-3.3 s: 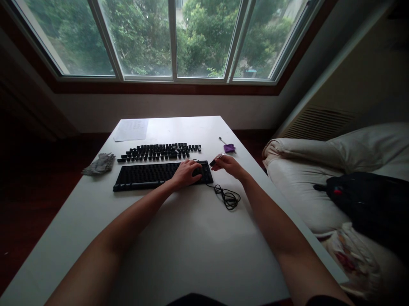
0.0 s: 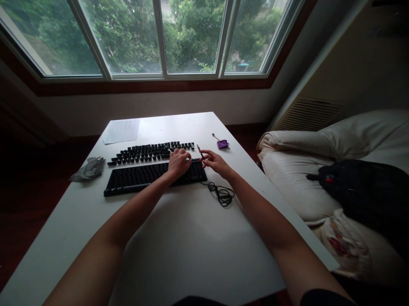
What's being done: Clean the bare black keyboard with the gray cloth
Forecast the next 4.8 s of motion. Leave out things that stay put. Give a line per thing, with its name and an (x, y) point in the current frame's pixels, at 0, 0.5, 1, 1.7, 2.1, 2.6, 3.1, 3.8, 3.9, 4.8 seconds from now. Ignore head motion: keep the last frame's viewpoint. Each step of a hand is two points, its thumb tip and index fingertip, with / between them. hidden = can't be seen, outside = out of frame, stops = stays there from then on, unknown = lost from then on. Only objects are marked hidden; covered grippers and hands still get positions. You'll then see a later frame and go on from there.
keycap puller: (201, 153) (199, 159) (206, 160) (206, 168) (207, 169) (205, 170) (203, 172) (205, 173) stops
left hand: (191, 160)/(191, 160) (195, 182)/(200, 177) (196, 185)/(202, 178) (196, 184)/(202, 179) (197, 184)/(202, 180) (196, 184)/(202, 180) (196, 183)/(202, 180) (200, 181)/(200, 175) (203, 181)/(201, 173) (205, 180)/(202, 173)
right hand: (202, 162)/(200, 154) (205, 156)/(200, 154) (209, 151)/(209, 156) (203, 162)/(205, 167) (208, 163)/(207, 168) (204, 165)/(204, 170) (200, 171)/(201, 176) (202, 167)/(203, 172) stops

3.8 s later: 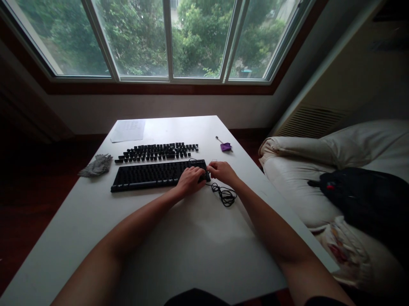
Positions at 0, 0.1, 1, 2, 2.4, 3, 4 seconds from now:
keycap puller: (210, 173) (209, 172) (211, 171) (217, 168) (215, 166) (215, 167) (201, 153)
black keycap: hidden hidden (206, 174) (202, 168) (207, 166) (206, 166) (195, 152)
left hand: (205, 181)/(205, 175) (207, 181)/(206, 173) (209, 179)/(206, 173) (203, 171)/(204, 166) (209, 169)/(205, 172) (204, 163)/(203, 171) (130, 171)/(130, 167)
right hand: (208, 167)/(208, 172) (207, 167)/(208, 172) (210, 167)/(210, 171) (220, 163)/(218, 166) (210, 169)/(208, 161) (207, 170)/(206, 161) (197, 156)/(196, 151)

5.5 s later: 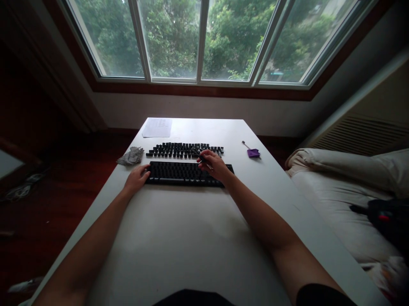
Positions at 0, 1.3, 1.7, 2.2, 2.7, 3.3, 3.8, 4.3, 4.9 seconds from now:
keycap puller: (204, 159) (220, 152) (219, 150) (216, 153) (215, 155) (205, 155) (201, 156) (201, 157) (199, 161)
left hand: (149, 172)/(150, 166) (148, 174)/(149, 171) (147, 175)/(150, 171) (148, 176)/(150, 172) (148, 176)/(150, 172) (147, 182)/(147, 179) stops
right hand: (203, 157)/(203, 156) (214, 153)/(214, 150) (214, 150)/(212, 151) (210, 152)/(209, 152) (209, 155)/(209, 152) (204, 159)/(205, 156) (203, 159)/(202, 157) (202, 161)/(201, 158) (193, 163)/(191, 161)

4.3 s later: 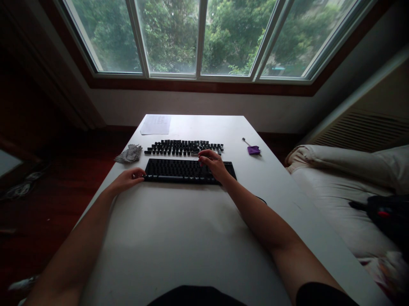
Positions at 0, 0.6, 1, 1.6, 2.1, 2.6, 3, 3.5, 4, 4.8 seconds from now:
keycap puller: (199, 155) (198, 158) (176, 158) (150, 164) (140, 167) (140, 167) (146, 166) (151, 165) (155, 164) (157, 161)
left hand: (144, 179)/(145, 176) (143, 179)/(144, 175) (143, 179)/(144, 175) (143, 179)/(144, 174) (143, 180)/(143, 172) (144, 180)/(144, 172) (144, 179)/(143, 175) (144, 176)/(145, 172) (145, 172)/(146, 167) (145, 169)/(148, 169)
right hand: (201, 158)/(200, 156) (191, 160)/(190, 158) (169, 159)/(168, 158) (147, 165)/(148, 164) (141, 171)/(142, 170) (139, 171)/(141, 170) (145, 172)/(146, 172) (148, 169)/(151, 168) (152, 167)/(155, 165) (152, 164)/(158, 163)

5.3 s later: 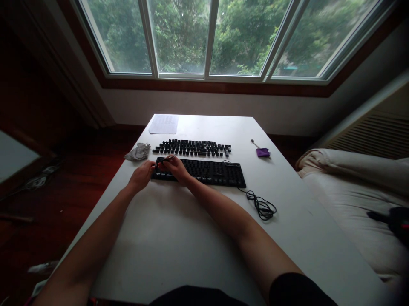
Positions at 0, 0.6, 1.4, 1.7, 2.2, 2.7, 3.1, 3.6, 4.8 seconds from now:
keycap puller: (166, 160) (166, 160) (165, 162) (165, 161) (166, 161) (166, 161) (166, 160) (162, 163) (158, 162)
black keycap: (155, 167) (156, 165) (148, 161) (151, 154) stops
left hand: (155, 167)/(157, 167) (156, 166)/(158, 165) (149, 160)/(148, 157) (150, 157)/(153, 152) (154, 156)/(154, 153) (153, 156)/(153, 151) (152, 155)/(153, 152) (152, 161)/(155, 160) (151, 173)/(156, 172)
right hand: (162, 161)/(167, 161) (163, 162)/(166, 162) (163, 162)/(167, 162) (164, 162)/(167, 162) (164, 162)/(168, 161) (164, 161)/(169, 161) (164, 162)/(168, 161) (162, 166)/(161, 164) (158, 167)/(158, 167)

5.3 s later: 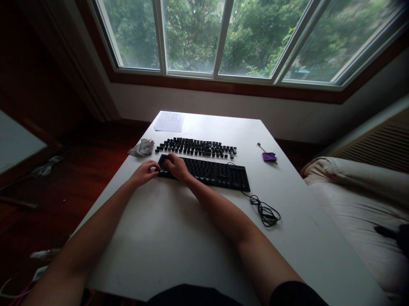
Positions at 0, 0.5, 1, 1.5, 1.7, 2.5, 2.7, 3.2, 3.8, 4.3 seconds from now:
keycap puller: (166, 160) (167, 159) (166, 158) (169, 159) (175, 158) (176, 158) stops
black keycap: hidden hidden hidden hidden (161, 171) (162, 170) (164, 170) (160, 155) (162, 150) (163, 151)
left hand: (158, 172)/(160, 170) (160, 175)/(162, 170) (161, 174)/(162, 171) (161, 174)/(162, 170) (161, 174)/(163, 171) (161, 172)/(164, 170) (163, 172)/(165, 168) (161, 155)/(162, 153) stops
right hand: (166, 161)/(166, 161) (167, 161)/(166, 160) (163, 164)/(163, 162) (167, 158)/(167, 162) (174, 152)/(172, 159) (172, 154)/(172, 162) stops

